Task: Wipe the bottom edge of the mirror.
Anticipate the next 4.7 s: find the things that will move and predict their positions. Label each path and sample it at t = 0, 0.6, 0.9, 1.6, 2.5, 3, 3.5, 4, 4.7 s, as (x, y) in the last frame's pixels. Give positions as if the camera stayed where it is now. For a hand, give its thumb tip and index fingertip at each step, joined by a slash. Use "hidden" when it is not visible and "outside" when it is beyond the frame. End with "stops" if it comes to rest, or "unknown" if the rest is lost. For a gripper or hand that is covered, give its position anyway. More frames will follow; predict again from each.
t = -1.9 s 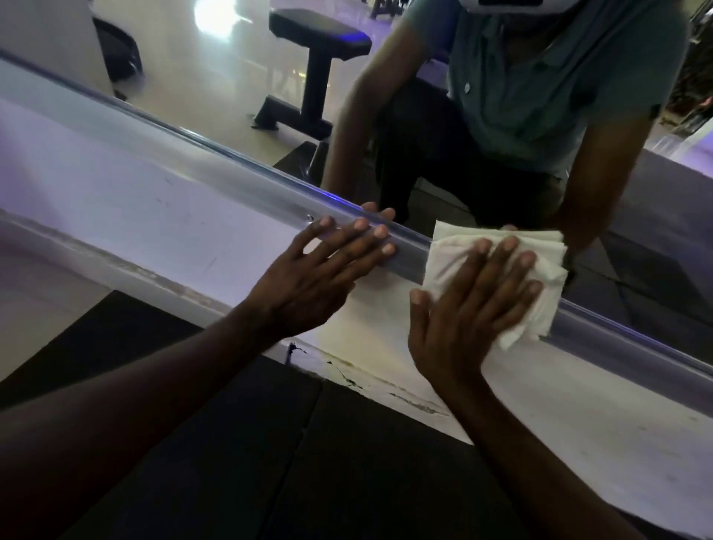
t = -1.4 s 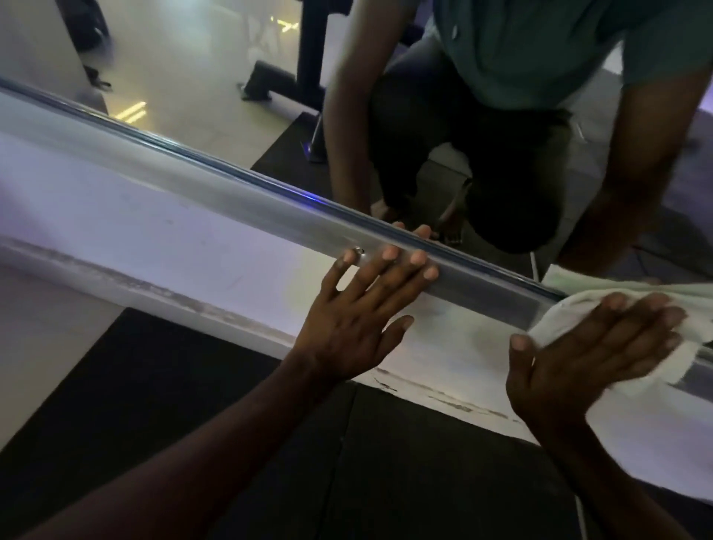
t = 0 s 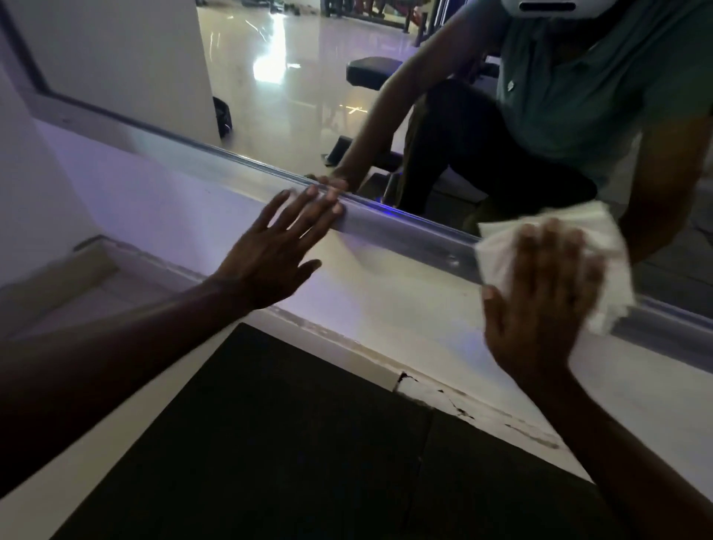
folded white cloth: (555, 267) (384, 213) (333, 192) (277, 175) (197, 145) (115, 121) (96, 104) outside hidden
left hand: (319, 252)/(330, 200) (248, 197)/(232, 147) (234, 198)/(213, 147) (185, 167)/(148, 115) (92, 158)/(74, 104) (68, 147)/(51, 96) (15, 138)/outside outside unknown
right hand: (486, 279)/(533, 232) (333, 228)/(379, 182) (305, 233)/(307, 166) (236, 202)/(255, 146) (151, 178)/(174, 121) (95, 144)/(96, 96) (98, 124)/(67, 88) outside unknown

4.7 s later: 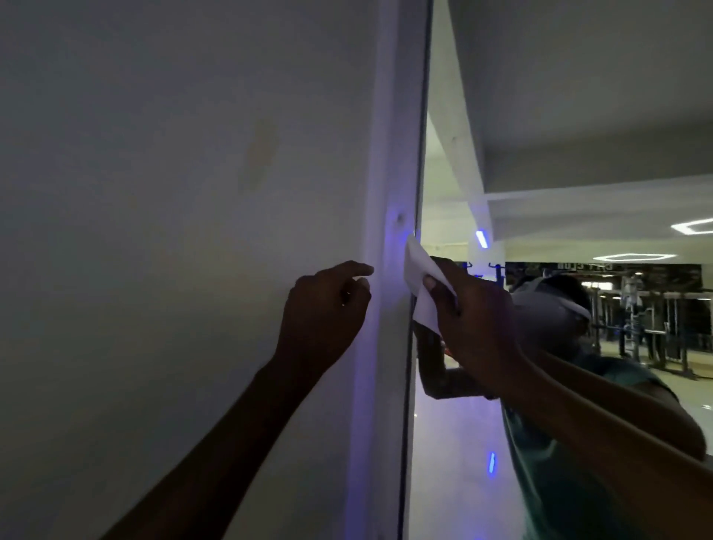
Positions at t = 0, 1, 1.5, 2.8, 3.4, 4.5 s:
folded white cloth: (428, 284) outside outside (399, 55) (414, 97) (431, 180)
left hand: (358, 277)/(372, 267) (424, 45)/(401, 28) (429, 20)/outside (420, 106)/(385, 92) (418, 153)/(382, 131) (413, 284)/(373, 258)
right hand: (434, 276)/(425, 255) outside outside (388, 71)/(385, 40) (400, 118)/(391, 87) (416, 205)/(405, 168)

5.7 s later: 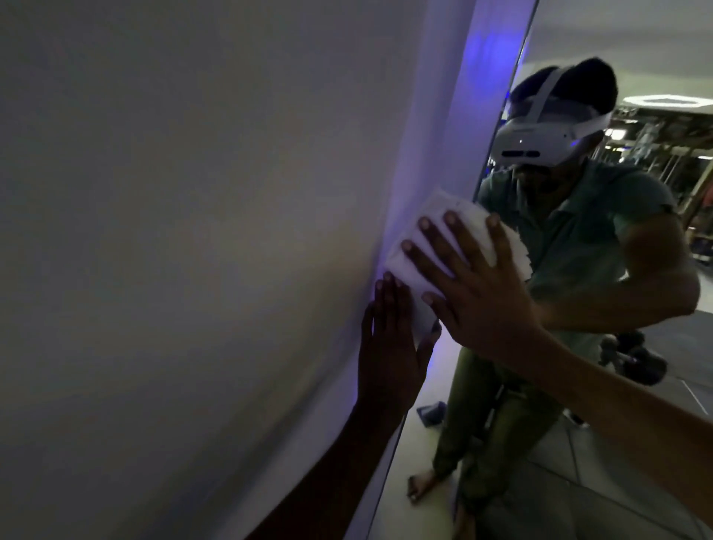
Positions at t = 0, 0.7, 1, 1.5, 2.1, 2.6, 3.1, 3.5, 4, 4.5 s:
folded white cloth: (457, 251) (417, 360) (407, 396) (384, 466) (374, 507) (372, 527) outside outside outside outside
left hand: (431, 328)/(397, 282) (400, 436)/(369, 398) (391, 466)/(363, 434) (376, 513)/(350, 480) outside/(338, 515) outside/(336, 536) outside outside outside outside
right hand: (430, 283)/(418, 234) (395, 388)/(389, 348) (385, 421)/(380, 385) (369, 483)/(361, 455) (362, 521)/(352, 499) outside/(354, 518) outside outside outside outside

